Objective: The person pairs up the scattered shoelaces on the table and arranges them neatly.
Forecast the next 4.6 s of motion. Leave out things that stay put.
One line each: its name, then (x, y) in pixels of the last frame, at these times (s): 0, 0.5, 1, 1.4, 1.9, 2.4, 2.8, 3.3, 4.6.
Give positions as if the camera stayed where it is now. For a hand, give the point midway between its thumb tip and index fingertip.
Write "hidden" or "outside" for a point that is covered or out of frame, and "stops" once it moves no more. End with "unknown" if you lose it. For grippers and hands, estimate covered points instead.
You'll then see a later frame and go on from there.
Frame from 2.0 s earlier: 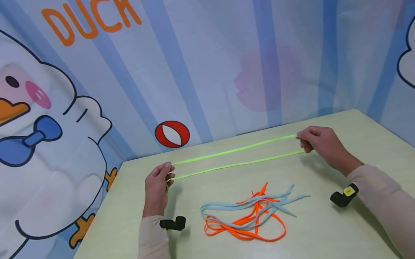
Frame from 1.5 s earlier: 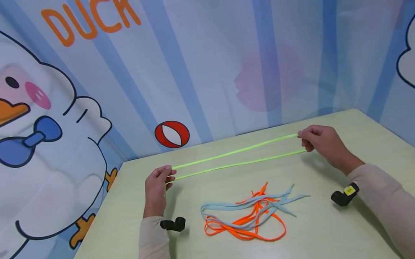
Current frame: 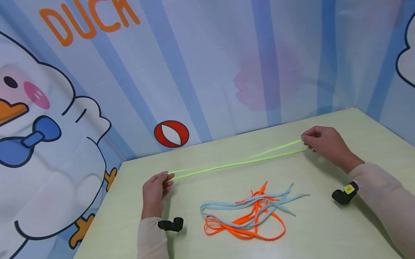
left hand: (170, 169) (170, 169) (168, 170) (168, 169) (167, 167) (167, 167) (166, 169) (157, 168) (190, 165)
right hand: (294, 137) (292, 140) (293, 142) (296, 142) (297, 140) (299, 141) (302, 141) (301, 139) (261, 167)

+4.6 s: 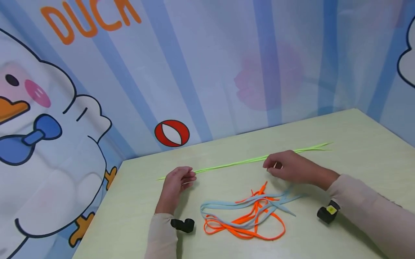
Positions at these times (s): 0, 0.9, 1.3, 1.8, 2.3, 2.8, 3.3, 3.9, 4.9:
orange shoelace: (241, 231) (239, 233) (240, 234) (241, 235) (241, 235) (241, 234) (238, 225) (239, 214) (213, 183)
left hand: (191, 165) (201, 167) (203, 168) (208, 170) (220, 172) (242, 177) (249, 190) (243, 194) (212, 182)
right hand: (262, 167) (260, 193) (261, 192) (256, 182) (253, 170) (254, 162) (257, 155) (262, 147) (274, 134)

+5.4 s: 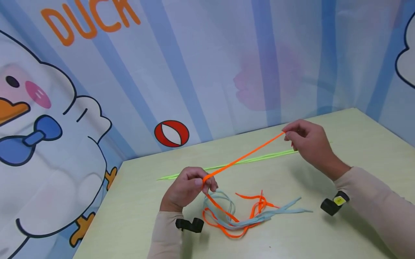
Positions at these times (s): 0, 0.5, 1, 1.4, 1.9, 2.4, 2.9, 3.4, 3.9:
orange shoelace: (207, 178) (215, 156) (215, 151) (218, 151) (219, 154) (225, 156) (231, 158) (237, 160) (241, 164)
left hand: (207, 178) (193, 166) (179, 160) (170, 161) (169, 161) (172, 162) (171, 165) (176, 168) (178, 172)
right hand: (279, 132) (282, 132) (285, 131) (285, 131) (284, 134) (289, 140) (293, 142) (297, 142) (302, 148)

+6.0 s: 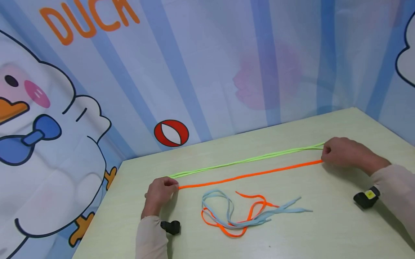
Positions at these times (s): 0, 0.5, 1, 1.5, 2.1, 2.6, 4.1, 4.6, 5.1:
orange shoelace: (223, 229) (223, 229) (223, 229) (223, 229) (223, 229) (223, 229) (221, 227) (224, 224) (237, 214)
left hand: (180, 181) (178, 175) (184, 171) (195, 172) (211, 181) (221, 186) (240, 186) (251, 188) (250, 192)
right hand: (317, 156) (308, 154) (291, 157) (275, 170) (267, 182) (260, 192) (261, 188) (261, 180) (266, 169)

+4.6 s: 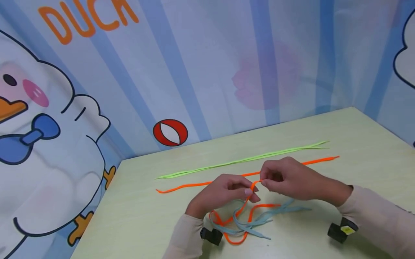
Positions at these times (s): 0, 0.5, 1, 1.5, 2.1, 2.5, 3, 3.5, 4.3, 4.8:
orange shoelace: (222, 223) (235, 213) (239, 206) (228, 196) (219, 183) (210, 175) (203, 166) (204, 156) (216, 149) (223, 148)
left hand: (249, 187) (248, 191) (242, 189) (231, 183) (220, 171) (208, 163) (200, 158) (193, 157) (181, 155) (176, 153)
right hand: (259, 179) (264, 168) (266, 167) (269, 163) (269, 161) (271, 158) (273, 157) (274, 155) (279, 146) (283, 142)

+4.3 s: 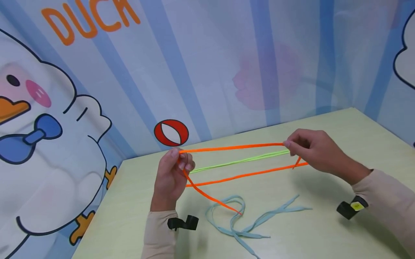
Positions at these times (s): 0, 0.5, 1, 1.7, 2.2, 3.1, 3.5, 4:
orange shoelace: (217, 149) (223, 148) (232, 146) (235, 154) (240, 159) (245, 168) (245, 171) (246, 174)
left hand: (182, 155) (177, 153) (173, 153) (175, 160) (181, 165) (179, 169) (178, 173) (178, 178)
right hand: (280, 146) (284, 142) (288, 139) (290, 142) (294, 143) (303, 147) (305, 151) (306, 154)

